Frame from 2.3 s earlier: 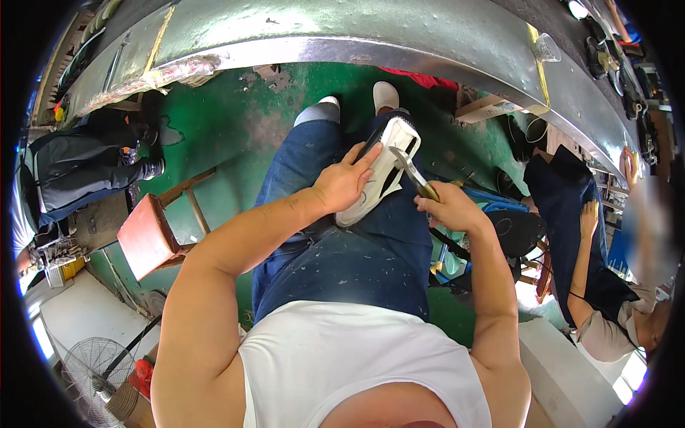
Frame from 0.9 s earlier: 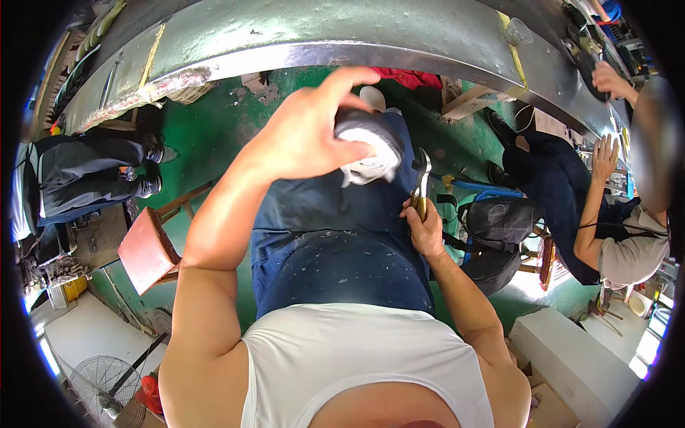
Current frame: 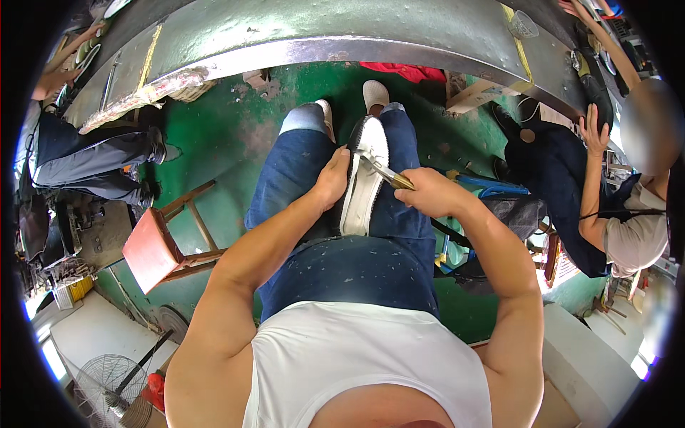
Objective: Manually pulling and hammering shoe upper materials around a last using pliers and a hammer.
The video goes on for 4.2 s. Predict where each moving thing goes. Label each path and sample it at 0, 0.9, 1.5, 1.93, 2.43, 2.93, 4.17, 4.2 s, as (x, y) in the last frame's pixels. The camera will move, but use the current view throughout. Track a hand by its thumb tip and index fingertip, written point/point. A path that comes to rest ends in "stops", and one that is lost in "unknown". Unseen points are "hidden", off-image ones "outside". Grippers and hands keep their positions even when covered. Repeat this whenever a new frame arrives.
metal lasting pliers: (387, 173) (387, 146) (384, 207) (384, 227) (405, 195) (435, 96) outside outside
black shoe with white insole on a last: (363, 177) (364, 175) (366, 174) (370, 169) (371, 175) (362, 165) outside outside
left hand: (345, 150)/(353, 150) (375, 155)/(360, 143) (377, 156)/(365, 144) (368, 180)/(347, 146) (366, 219)/(343, 165) (371, 136)/(364, 132) outside outside
right hand: (396, 198)/(403, 196) (398, 161)/(408, 175) (399, 223)/(404, 213) (400, 243)/(410, 235) (417, 212)/(419, 225) (443, 121)/(452, 108) outside outside

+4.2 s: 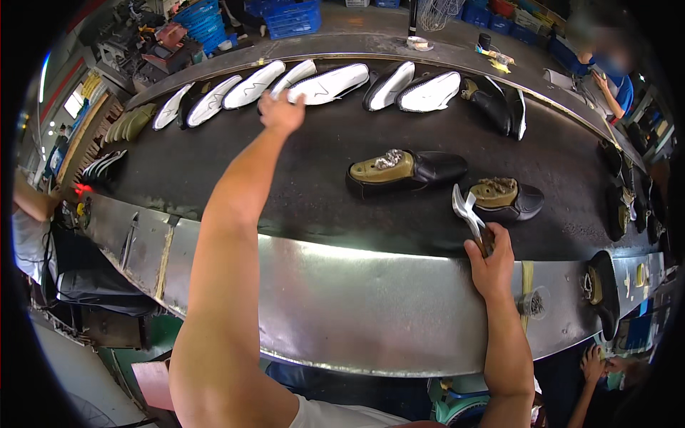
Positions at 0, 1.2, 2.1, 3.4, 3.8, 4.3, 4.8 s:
metal lasting pliers: (471, 218) (448, 224) outside (363, 411) outside (398, 392) (410, 398)
black shoe with white insole on a last: (329, 85) (243, 282) (331, 425) (339, 417) (343, 416) (359, 412) (370, 409)
black shoe with white insole on a last: (291, 80) (212, 233) (201, 270) stops
left hand: (305, 96)/(287, 89) (220, 319)/(196, 275) (333, 424)/(330, 393) (335, 407)/(345, 388) (343, 401)/(348, 383) (355, 408)/(358, 383) (355, 388)/(351, 388)
right hand: (467, 241)/(488, 224) (450, 248)/(471, 227) outside (365, 424)/(370, 417) outside (378, 413)/(387, 402) (389, 421)/(390, 402)

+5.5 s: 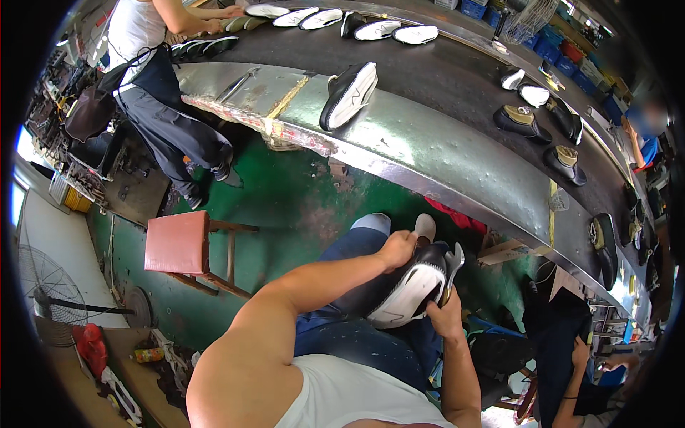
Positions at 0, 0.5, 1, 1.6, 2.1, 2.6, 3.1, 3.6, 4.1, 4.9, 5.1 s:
metal lasting pliers: (452, 273) (451, 279) (439, 291) (429, 317) (411, 315) (429, 295) (449, 289) (429, 289) (447, 318) (429, 294) (418, 293)
black shoe with white insole on a last: (407, 289) (411, 288) (406, 291) (414, 292) (413, 293) (415, 289) (415, 287) (412, 293) (429, 268) (406, 295) (402, 292)
left hand: (416, 232)/(414, 245) (417, 282)/(412, 263) (401, 266)/(397, 272) (386, 308)/(400, 275) (393, 276)/(395, 276) (400, 282)/(403, 268) (409, 293)/(424, 275) (393, 302)/(390, 274) (422, 276)/(448, 236) (403, 268)/(411, 278) (401, 267)/(409, 274)
right hand: (431, 302)/(435, 280) (423, 300)/(431, 285) (413, 309)/(425, 303) (430, 334)/(434, 320) (417, 334)/(422, 327) (437, 314)/(443, 296) (443, 309)/(448, 306) (426, 308)/(430, 310) (430, 333)/(434, 327) (433, 316)/(440, 315) (417, 311)/(422, 314)

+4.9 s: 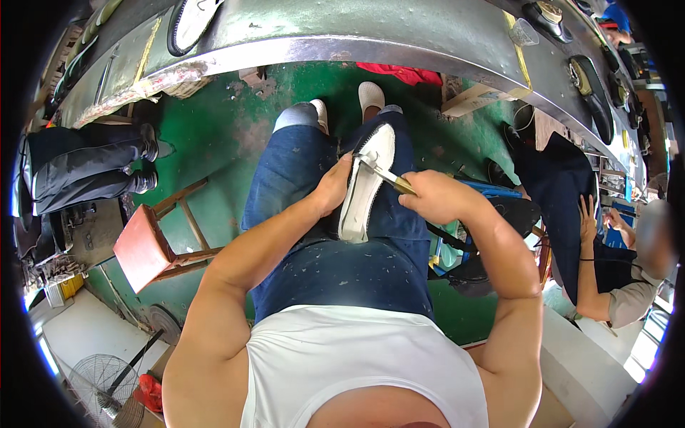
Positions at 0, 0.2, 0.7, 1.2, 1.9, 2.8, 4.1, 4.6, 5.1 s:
metal lasting pliers: (387, 175) (376, 177) (389, 172) (401, 178) (409, 184) (379, 210) (399, 158) (394, 162) (405, 147)
black shoe with white insole on a last: (364, 182) (357, 180) (363, 174) (366, 177) (363, 178) (364, 180) (366, 173) (363, 170) (355, 166)
left hand: (346, 153)/(364, 159) (343, 152)/(359, 156) (367, 151)/(366, 142) (377, 149)/(372, 151) (379, 160)/(381, 154) (373, 161)/(372, 155) (358, 209)/(340, 158) (368, 178)/(356, 143) (363, 152)/(360, 144)
right hand: (401, 202)/(411, 197) (381, 200)/(390, 200) (387, 196)/(389, 200) (409, 192)/(399, 203) (416, 206)/(419, 213) (389, 225)/(395, 216) (402, 164)/(399, 182) (400, 182)/(401, 194) (409, 166)/(411, 177)

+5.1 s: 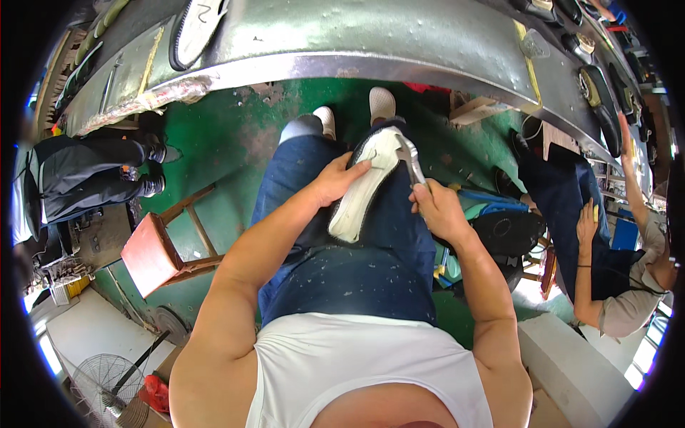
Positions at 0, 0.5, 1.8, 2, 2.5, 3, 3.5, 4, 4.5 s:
metal lasting pliers: (413, 165) (483, 35) (458, 108) (393, 198) (379, 189) (380, 185) (376, 170) (395, 233) (415, 192)
black shoe with white insole on a last: (364, 182) outside outside stops
black shoe with white insole on a last: (198, 29) (198, 29) (330, 187) (336, 202) (339, 212) (347, 208) (344, 207) (342, 219) (369, 248)
left hand: (371, 169)/(368, 159) outside (334, 148)/(319, 101) (343, 162)/(340, 123) (344, 160)/(348, 126) (353, 157)/(354, 124) (351, 149)/(351, 126) (349, 172)/(351, 140) (371, 270)/(367, 224)
right hand: (416, 185)/(418, 194) (488, 52)/(504, 43) (447, 136)/(446, 127) (393, 227)/(391, 218) (374, 213)/(364, 214) (380, 206)/(370, 210) (378, 194)/(384, 195) (406, 243)/(399, 221) (389, 222)/(389, 201)

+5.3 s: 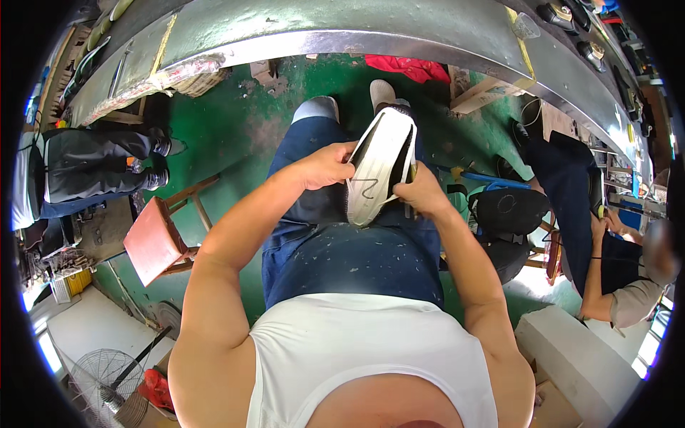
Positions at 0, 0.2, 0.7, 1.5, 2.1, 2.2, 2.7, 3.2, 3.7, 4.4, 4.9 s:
metal lasting pliers: (412, 177) (431, 186) (395, 185) (413, 162) (405, 149) (401, 146) (433, 173) (430, 171) (402, 170) (391, 169) (416, 142)
black shoe with white insole on a last: (380, 166) (389, 165) (387, 166) (380, 161) (379, 164) (380, 163) (383, 139) (367, 164) (375, 169) stops
left hand: (364, 172)/(379, 158) (368, 195)/(373, 147) (371, 176)/(371, 151) (377, 165)/(386, 137) (364, 171)/(351, 151) (367, 170)/(353, 151) (351, 170)/(362, 118) (401, 106)/(391, 112) (362, 132)/(374, 145) (374, 143)/(372, 140) (388, 142)/(378, 139)
right hand: (390, 185)/(395, 172) (425, 203)/(421, 193) (418, 206)/(419, 189) (417, 183)/(423, 181) (407, 165)/(415, 164) (404, 172)/(411, 170) (422, 196)/(421, 190) (425, 193)/(425, 189) (412, 192)/(412, 172) (390, 192)/(394, 196) (420, 160)/(418, 174)

